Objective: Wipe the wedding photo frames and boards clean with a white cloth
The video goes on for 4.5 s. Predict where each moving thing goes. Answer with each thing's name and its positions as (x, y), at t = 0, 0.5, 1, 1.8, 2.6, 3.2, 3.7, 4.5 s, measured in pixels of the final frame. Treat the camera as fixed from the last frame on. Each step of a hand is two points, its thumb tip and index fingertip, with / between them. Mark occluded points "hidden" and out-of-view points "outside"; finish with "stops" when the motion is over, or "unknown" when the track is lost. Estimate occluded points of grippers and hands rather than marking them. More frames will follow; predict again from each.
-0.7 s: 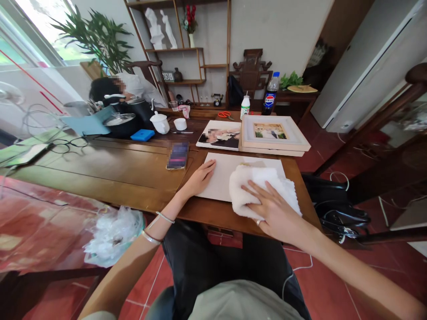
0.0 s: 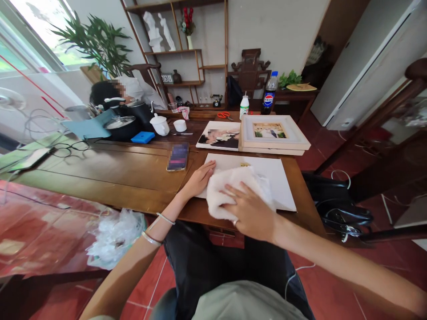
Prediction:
white cloth: (237, 190) (234, 183) (237, 164) (275, 169) (274, 166) (277, 189) (278, 175) (276, 182)
right hand: (234, 215)/(220, 206) (226, 205)/(215, 195) (220, 159)/(220, 160) (267, 171)/(265, 168) (272, 177)/(265, 173) (288, 218)/(269, 212) (273, 194)/(261, 185) (272, 202)/(259, 192)

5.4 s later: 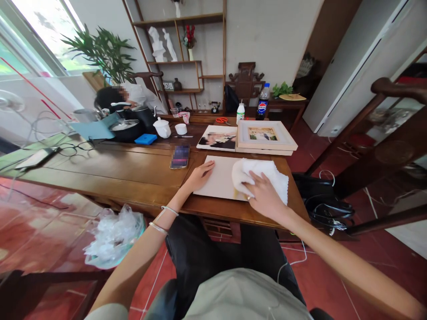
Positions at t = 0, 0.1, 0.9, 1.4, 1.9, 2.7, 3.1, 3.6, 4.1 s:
white cloth: (258, 179) (259, 189) (231, 192) (237, 179) (238, 166) (255, 164) (237, 186) (254, 172) (264, 179)
right hand: (252, 194)/(240, 184) (256, 208)/(239, 196) (222, 214)/(212, 204) (220, 194)/(214, 186) (225, 168)/(223, 167) (250, 172)/(246, 167) (240, 210)/(225, 202) (254, 189)/(242, 179) (260, 186)/(254, 178)

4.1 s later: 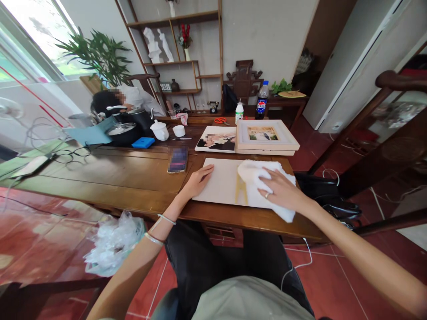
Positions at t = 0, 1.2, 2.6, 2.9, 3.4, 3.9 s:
white cloth: (266, 182) (267, 177) (266, 166) (268, 185) (264, 166) (271, 194)
right hand: (261, 190)/(255, 180) (264, 199)/(258, 197) (254, 175)/(254, 175) (269, 203)/(261, 205) (258, 174)/(255, 173) (274, 204)/(265, 207)

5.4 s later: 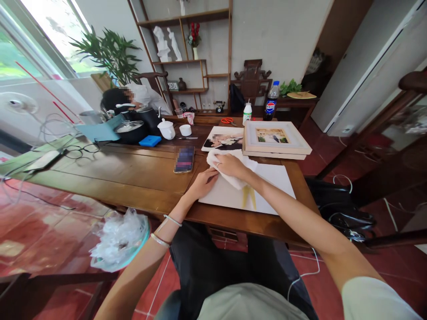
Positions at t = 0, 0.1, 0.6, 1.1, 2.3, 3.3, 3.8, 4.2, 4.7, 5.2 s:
white cloth: (230, 165) (233, 167) (240, 185) (249, 165) (245, 204) (271, 185) (279, 201) (277, 176) (288, 206) (281, 176)
right hand: (217, 162)/(217, 162) (223, 164)/(222, 164) (233, 203)/(224, 195) (235, 177)/(229, 171) (239, 233)/(231, 223) (287, 200)/(265, 197) (285, 228)/(268, 224) (271, 181)/(268, 178) (287, 219)/(277, 206) (275, 174)/(271, 166)

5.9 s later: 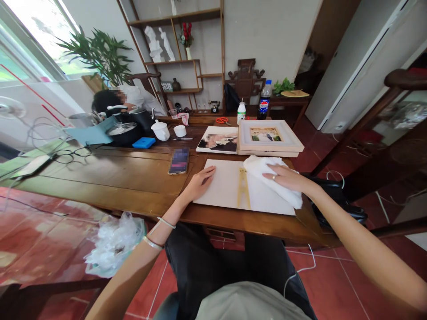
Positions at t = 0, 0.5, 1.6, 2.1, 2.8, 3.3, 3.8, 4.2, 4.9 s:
white cloth: (272, 175) (281, 206) (251, 172) (243, 195) (233, 198) (241, 174) (240, 177) (222, 163) (272, 177)
right hand: (265, 176)/(262, 168) (292, 219)/(276, 220) (254, 186)/(239, 182) (257, 222)/(238, 219) (224, 227)/(212, 220) (239, 193)/(226, 187) (234, 181)/(229, 180) (211, 160)/(212, 160) (282, 192)/(268, 191)

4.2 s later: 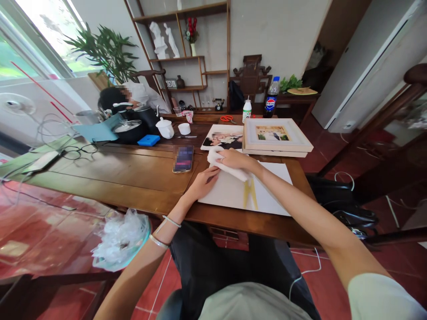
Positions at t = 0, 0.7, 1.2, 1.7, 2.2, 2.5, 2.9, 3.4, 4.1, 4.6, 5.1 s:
white cloth: (228, 163) (281, 178) (274, 167) (282, 205) (273, 167) (279, 199) (278, 183) (275, 187) (270, 168) (255, 187) (251, 181)
right hand: (217, 159)/(218, 159) (291, 194)/(276, 192) (276, 181)/(264, 179) (305, 237)/(288, 240) (264, 177)/(262, 175) (290, 222)/(278, 224) (271, 188)/(267, 187) (271, 210)/(261, 208) (256, 177)/(252, 172) (267, 212)/(252, 209) (244, 206)/(232, 199)

